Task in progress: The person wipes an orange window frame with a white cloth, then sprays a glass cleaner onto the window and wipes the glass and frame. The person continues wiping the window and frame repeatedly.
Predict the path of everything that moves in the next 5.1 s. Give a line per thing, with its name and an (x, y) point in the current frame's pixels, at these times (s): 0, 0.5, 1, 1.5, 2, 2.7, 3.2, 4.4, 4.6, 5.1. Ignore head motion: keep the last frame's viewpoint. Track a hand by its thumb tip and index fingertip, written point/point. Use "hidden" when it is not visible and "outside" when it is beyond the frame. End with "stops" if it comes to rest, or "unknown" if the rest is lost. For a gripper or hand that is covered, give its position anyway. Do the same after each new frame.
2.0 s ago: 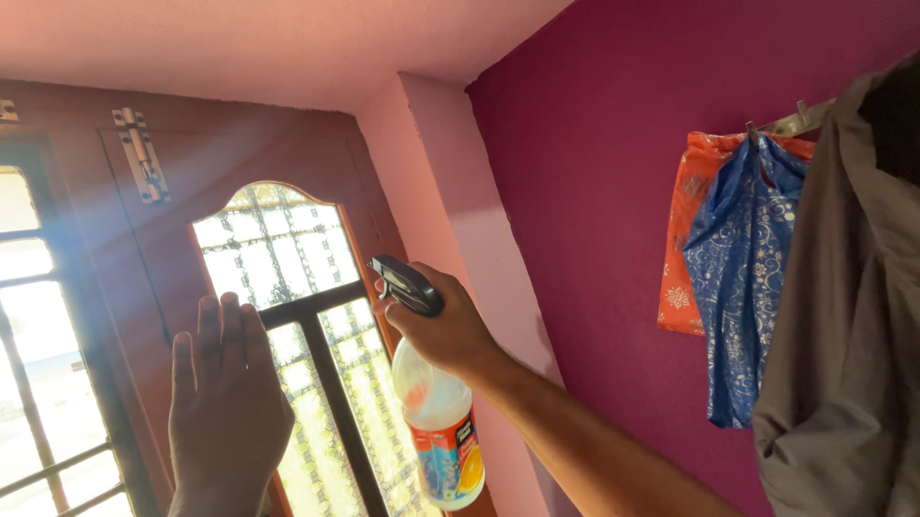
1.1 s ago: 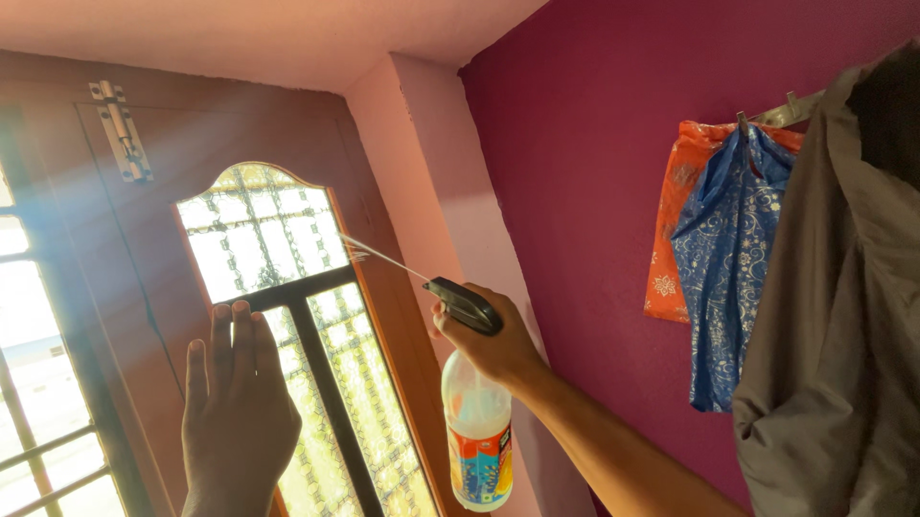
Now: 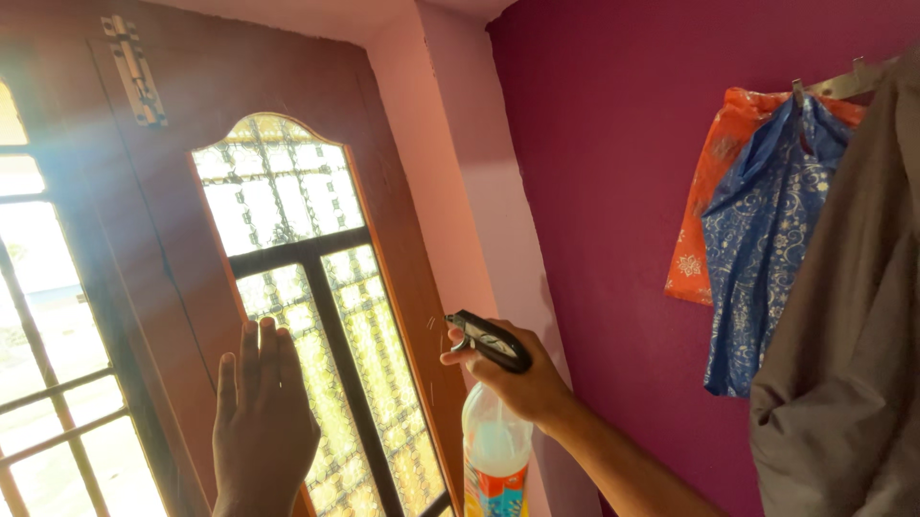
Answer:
clear spray bottle with black trigger: (497, 442) (515, 472) (537, 492) outside outside outside outside outside outside outside
left hand: (285, 390)/(277, 331) (293, 411)/(292, 346) (308, 413)/(310, 353) (304, 455)/(312, 387) (308, 489)/(316, 419) (367, 487)/(355, 423) (361, 510)/(351, 450) outside outside outside
right hand: (477, 363)/(454, 332) (486, 407)/(467, 384) (511, 421)/(502, 410) (484, 444)/(472, 428) (483, 488)/(470, 477) (473, 481)/(492, 479) (486, 507)/(489, 476) outside outside outside

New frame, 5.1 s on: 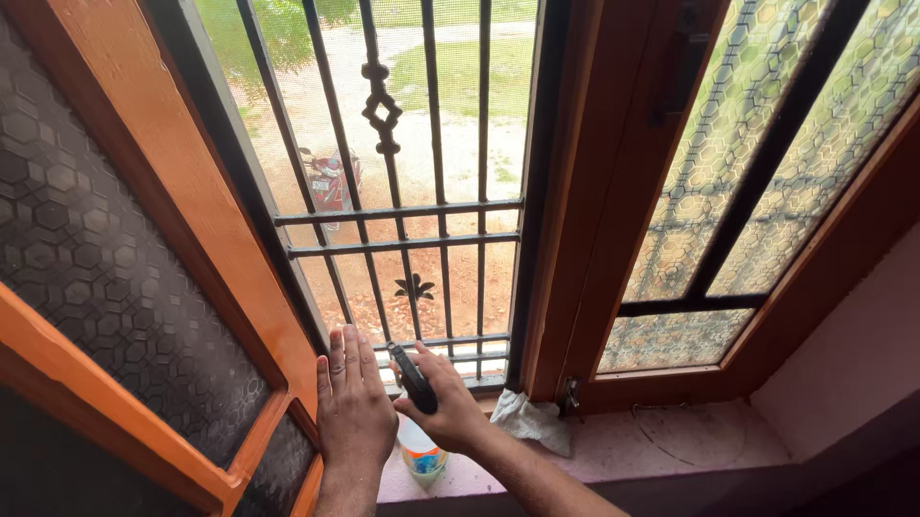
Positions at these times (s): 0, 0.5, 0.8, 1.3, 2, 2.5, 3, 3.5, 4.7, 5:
clear spray bottle with black trigger: (418, 434) (411, 430) (412, 429) (425, 401) (425, 401) (425, 401) (425, 401) (425, 401) hidden hidden
white cloth: (530, 422) (530, 422) (530, 422) (530, 422) (522, 413) (544, 412) (627, 426) (664, 446) (769, 432) (821, 437)
left hand: (371, 383)/(356, 328) (369, 381)/(352, 339) (373, 389)/(354, 345) (434, 411)/(438, 354) (509, 431)/(508, 386) (532, 427)/(522, 382) (610, 422)/(601, 409) (647, 418)/(646, 403) (697, 395)/(720, 388) (771, 433)/(753, 357)
right hand: (395, 407)/(398, 363) (393, 409)/(387, 366) (400, 410)/(395, 365) (456, 411)/(447, 371) (531, 426)/(519, 399) (554, 415)/(550, 404) (635, 424)/(640, 400) (697, 416)/(707, 402) (839, 432)/(831, 397) (861, 462)/(908, 400)

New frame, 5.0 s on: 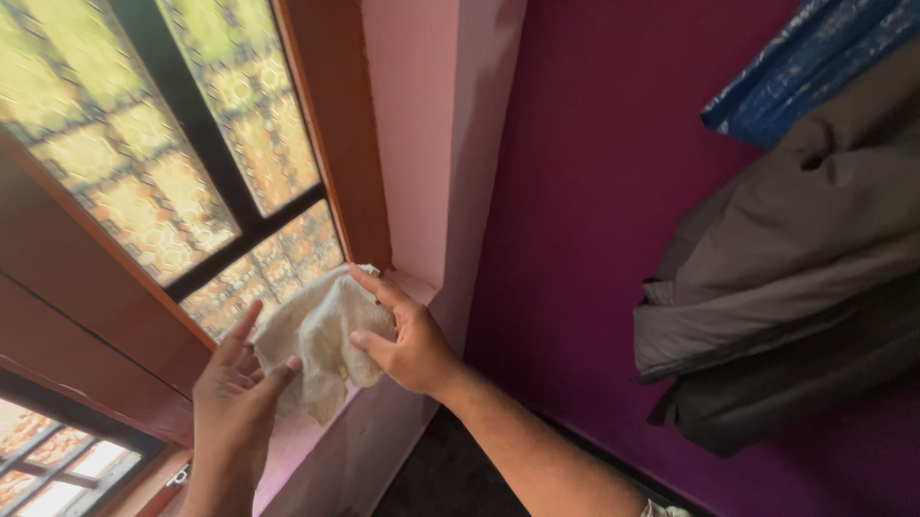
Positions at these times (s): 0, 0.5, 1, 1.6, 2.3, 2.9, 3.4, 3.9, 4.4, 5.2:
white cloth: (322, 342) (358, 337) (366, 340) (378, 341) (361, 325) (328, 321) (266, 212) outside hidden hidden
left hand: (298, 365)/(258, 308) (310, 345)/(289, 317) (312, 358)/(292, 321) (327, 354)/(324, 329) (326, 345)/(291, 307) (328, 302)/(328, 269) (246, 233)/(270, 202) outside unknown
right hand: (355, 336)/(349, 269) (405, 313)/(393, 274) (418, 309)/(414, 266) (422, 315)/(411, 288) (416, 319)/(408, 280) (386, 346)/(391, 299) (277, 261)/(297, 203) outside unknown

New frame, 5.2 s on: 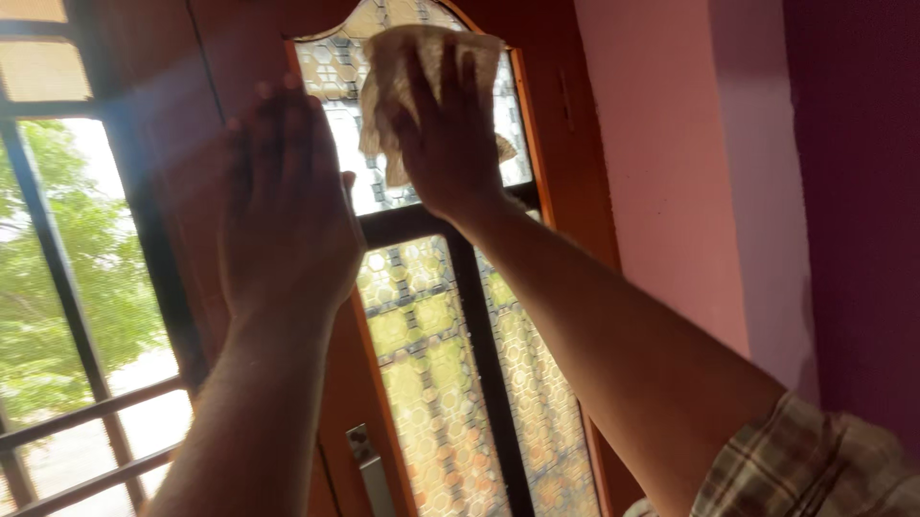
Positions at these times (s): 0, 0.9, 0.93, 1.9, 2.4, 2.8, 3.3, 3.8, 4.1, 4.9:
white cloth: (428, 98) (414, 106) (417, 107) (449, 87) (425, 107) (425, 54) (455, 106) (411, 97) (459, 89) (463, 95)
left hand: (349, 176)/(304, 100) (316, 140)/(274, 62) stops
right hand: (390, 115)/(407, 52) (398, 141)/(395, 81) (401, 136)/(400, 76) (428, 115)/(414, 50) (414, 150)/(404, 94) (390, 76)/(392, 13) (447, 142)/(436, 92) (398, 151)/(373, 99) (438, 119)/(437, 68) (439, 118)/(434, 64)

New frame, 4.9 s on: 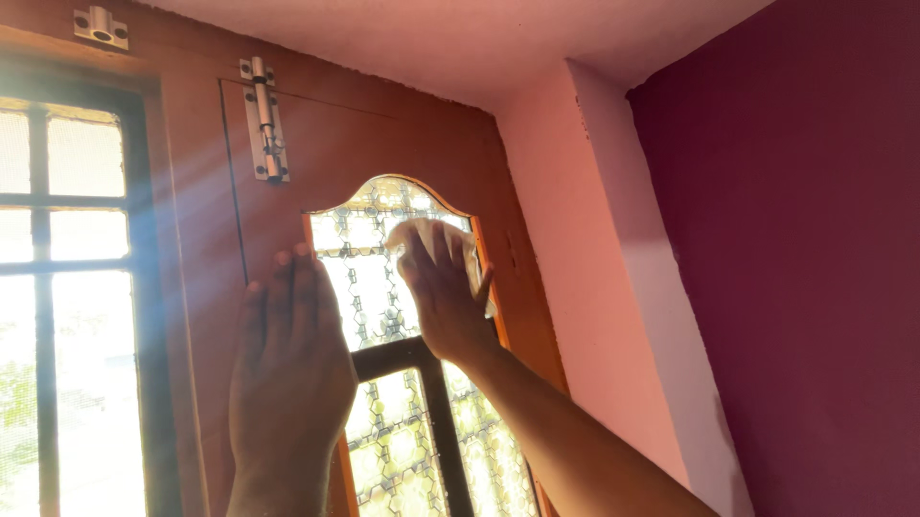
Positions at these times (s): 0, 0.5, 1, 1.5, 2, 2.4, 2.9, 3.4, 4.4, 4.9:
white cloth: (434, 258) (420, 287) (401, 274) (432, 255) (424, 275) (385, 242) (438, 236) (435, 271) (473, 249) (396, 290)
left hand: (323, 322)/(306, 260) (328, 325)/(309, 261) (323, 328)/(306, 264) (316, 316)/(308, 259) (318, 327)/(309, 260) (324, 326)/(310, 264) (325, 321)/(310, 267) (324, 321)/(313, 264) (324, 324)/(309, 269) (346, 336)/(307, 272)
right hand: (413, 277)/(410, 234) (408, 323)/(399, 276) (380, 309)/(371, 263) (410, 284)/(401, 242) (406, 305)/(395, 263) (366, 271)/(350, 228) (412, 247)/(402, 204) (414, 293)/(400, 258) (436, 272)/(437, 248) (377, 339)/(369, 285)

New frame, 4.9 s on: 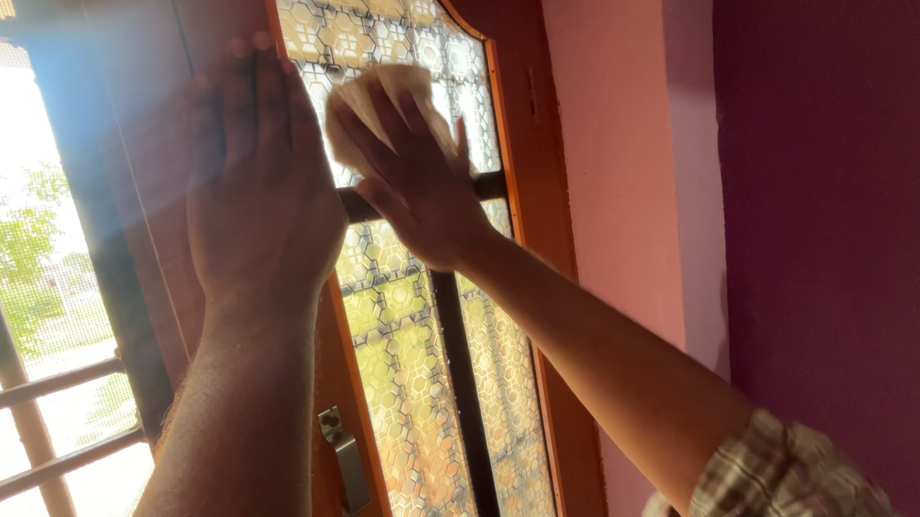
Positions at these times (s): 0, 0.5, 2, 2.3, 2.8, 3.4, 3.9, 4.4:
white cloth: (387, 121) (451, 65) (326, 93) (324, 67) (344, 245) (348, 137) (351, 222) (334, 134)
left hand: (330, 161)/(277, 70) (307, 142)/(284, 67) (245, 213)/(220, 131) (251, 212)/(220, 134) (252, 232)/(204, 151) (233, 243)/(204, 167) (243, 299)/(175, 233) (248, 314)/(193, 244)
right hand: (365, 178)/(354, 112) (397, 79)/(412, 18) (260, 125)/(275, 50) (237, 86)/(269, 8) (306, 291)/(308, 217) (306, 167)/(315, 106) (318, 267)/(315, 201) (290, 160)/(289, 99)

